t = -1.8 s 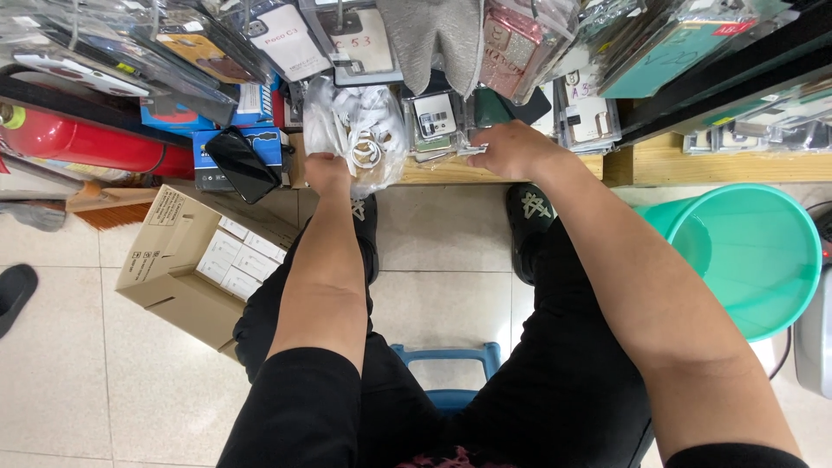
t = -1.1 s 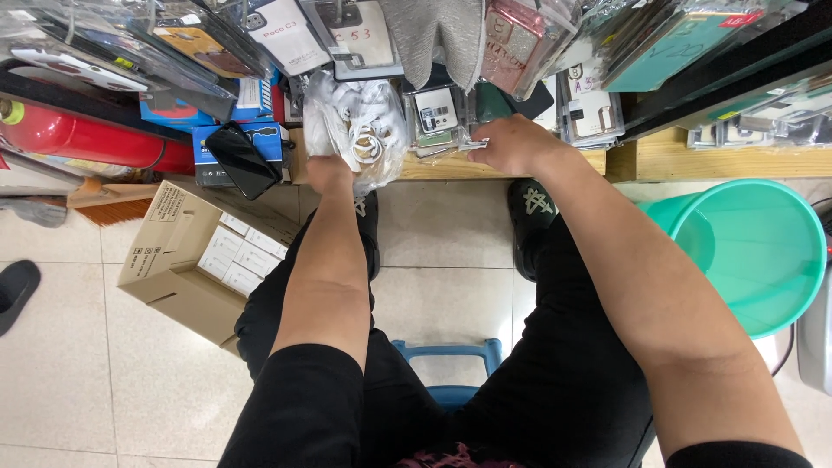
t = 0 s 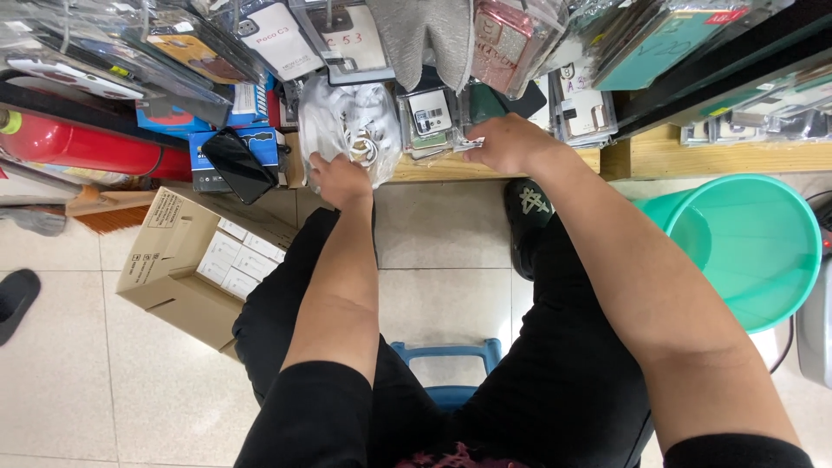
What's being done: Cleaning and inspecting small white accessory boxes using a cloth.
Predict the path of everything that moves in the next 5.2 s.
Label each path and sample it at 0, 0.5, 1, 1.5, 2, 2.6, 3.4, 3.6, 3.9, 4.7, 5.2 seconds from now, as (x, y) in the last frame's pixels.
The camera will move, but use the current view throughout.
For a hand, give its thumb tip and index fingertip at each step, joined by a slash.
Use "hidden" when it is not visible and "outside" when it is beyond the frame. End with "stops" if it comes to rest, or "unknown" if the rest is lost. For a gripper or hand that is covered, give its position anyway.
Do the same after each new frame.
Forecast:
small white cardboard accessory box: hidden (402, 124) (440, 163) (434, 127) (448, 134) (446, 158) (410, 218) (405, 222) (404, 226) (415, 237) (418, 235)
left hand: (355, 163)/(347, 163) (380, 123)/(381, 131) (412, 176)/(407, 176) (389, 178)/(388, 184) (439, 202)/(434, 211) (442, 204)/(376, 159) (425, 273)/(443, 171) (386, 245)/(438, 167) (384, 242)/(439, 171) (401, 268)/(453, 200) (407, 260)/(454, 200)
right hand: (467, 150)/(471, 136) (462, 159)/(465, 142) (484, 170)/(485, 160) (501, 146)/(481, 122) (452, 166)/(448, 105) (462, 194)/(458, 138) (439, 227)/(434, 180) (436, 232)/(427, 184) (439, 234)/(430, 196) (469, 232)/(456, 216) (471, 228)/(456, 225)

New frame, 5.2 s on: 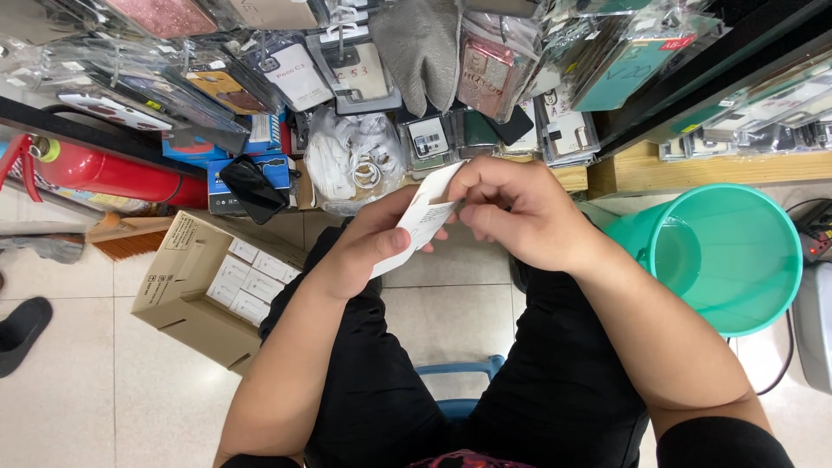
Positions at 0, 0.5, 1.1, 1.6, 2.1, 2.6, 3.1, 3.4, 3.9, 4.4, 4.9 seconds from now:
small white cardboard accessory box: (419, 218) (420, 222) (426, 236) (434, 243) (420, 219) (425, 216) (416, 220) (416, 218) (420, 221) (423, 177) (427, 180)
left hand: (410, 237)/(449, 192) (446, 262)/(443, 198) (431, 263)/(442, 194) (442, 241)/(440, 195) (434, 265)/(431, 180) (428, 243)/(438, 184) (404, 240)/(441, 184) (396, 236)/(441, 195) (407, 234)/(447, 196) (421, 203)/(406, 175) (423, 205)/(400, 162)
right hand: (465, 210)/(451, 207) (448, 228)/(436, 220) (447, 254)/(451, 265) (442, 268)/(437, 271) (425, 246)/(442, 250) (435, 240)/(438, 255) (439, 226)/(433, 218) (442, 227)/(439, 223) (434, 234)/(434, 235) (447, 198)/(443, 190) (449, 195)/(449, 205)

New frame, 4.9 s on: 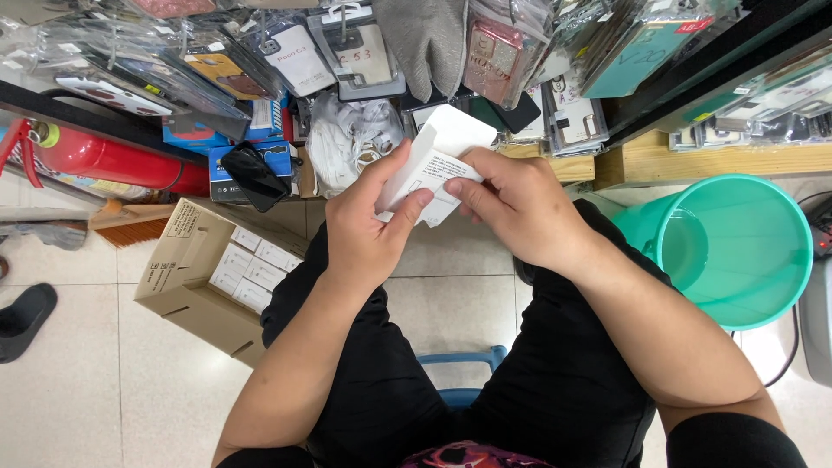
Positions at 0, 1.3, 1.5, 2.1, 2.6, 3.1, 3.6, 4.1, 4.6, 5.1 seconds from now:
small white cardboard accessory box: (432, 168) (433, 166) (435, 167) (441, 180) (427, 205) (412, 195) (410, 171) (424, 158) (436, 141) (455, 173)
left hand: (428, 194)/(404, 148) (399, 180)/(404, 159) (388, 171)/(395, 156) (421, 193)/(412, 185) (394, 175)/(404, 204) (377, 165)/(392, 199) (387, 170)/(384, 200) (405, 176)/(399, 180) (408, 183)/(407, 197) (431, 197)/(423, 225)
right hand: (455, 183)/(454, 194) (434, 182)/(447, 175) (437, 184)/(454, 175) (439, 197)/(458, 188) (424, 200)/(439, 211) (417, 211)/(417, 219) (417, 206)/(414, 210) (422, 208)/(419, 202) (437, 183)/(429, 185) (465, 162)/(455, 168)

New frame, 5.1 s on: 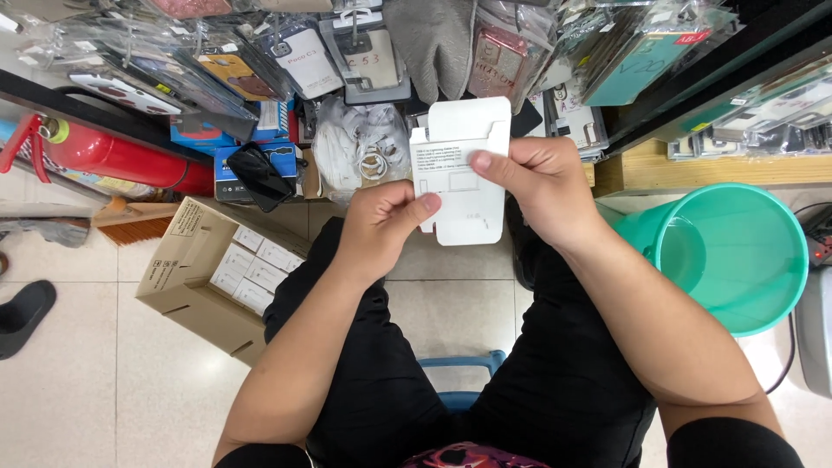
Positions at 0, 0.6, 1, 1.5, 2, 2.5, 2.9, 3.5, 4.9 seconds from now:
small white cardboard accessory box: (462, 172) (438, 215) (402, 193) (426, 173) (434, 152) (426, 182) (446, 213) (424, 198) (422, 170)
left hand: (438, 195)/(429, 222) (402, 181)/(405, 221) (361, 163)/(378, 189) (419, 187)/(407, 206) (419, 182)/(412, 197) (405, 173)/(405, 204) (419, 186)/(412, 232) (392, 173)/(389, 211) (418, 194)/(401, 171)
right hand: (471, 161)/(461, 167) (456, 181)/(456, 210) (425, 221)/(433, 250) (442, 190)/(436, 207) (446, 185)/(438, 186) (431, 205)/(425, 212) (451, 175)/(447, 201) (433, 190)/(431, 196) (446, 193)/(433, 177)

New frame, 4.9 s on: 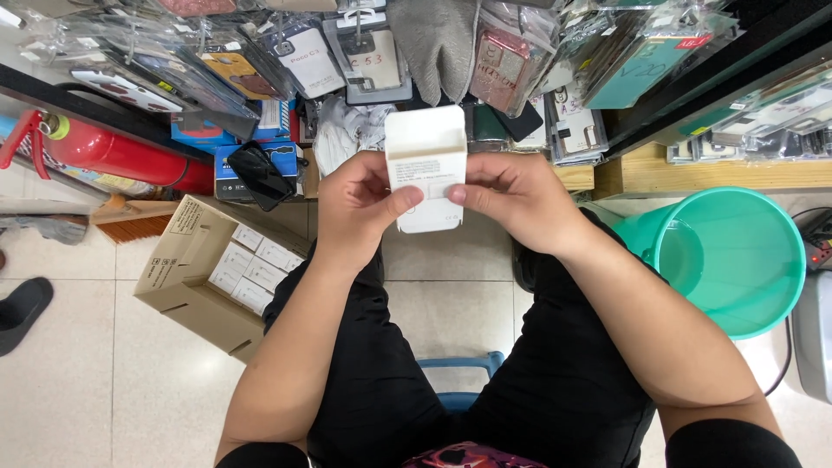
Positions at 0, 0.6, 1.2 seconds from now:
left hand: (421, 193)/(404, 171) (400, 162)/(374, 140) (405, 168)/(332, 131)
right hand: (450, 194)/(437, 177) (443, 212)/(445, 139) (488, 159)/(488, 115)

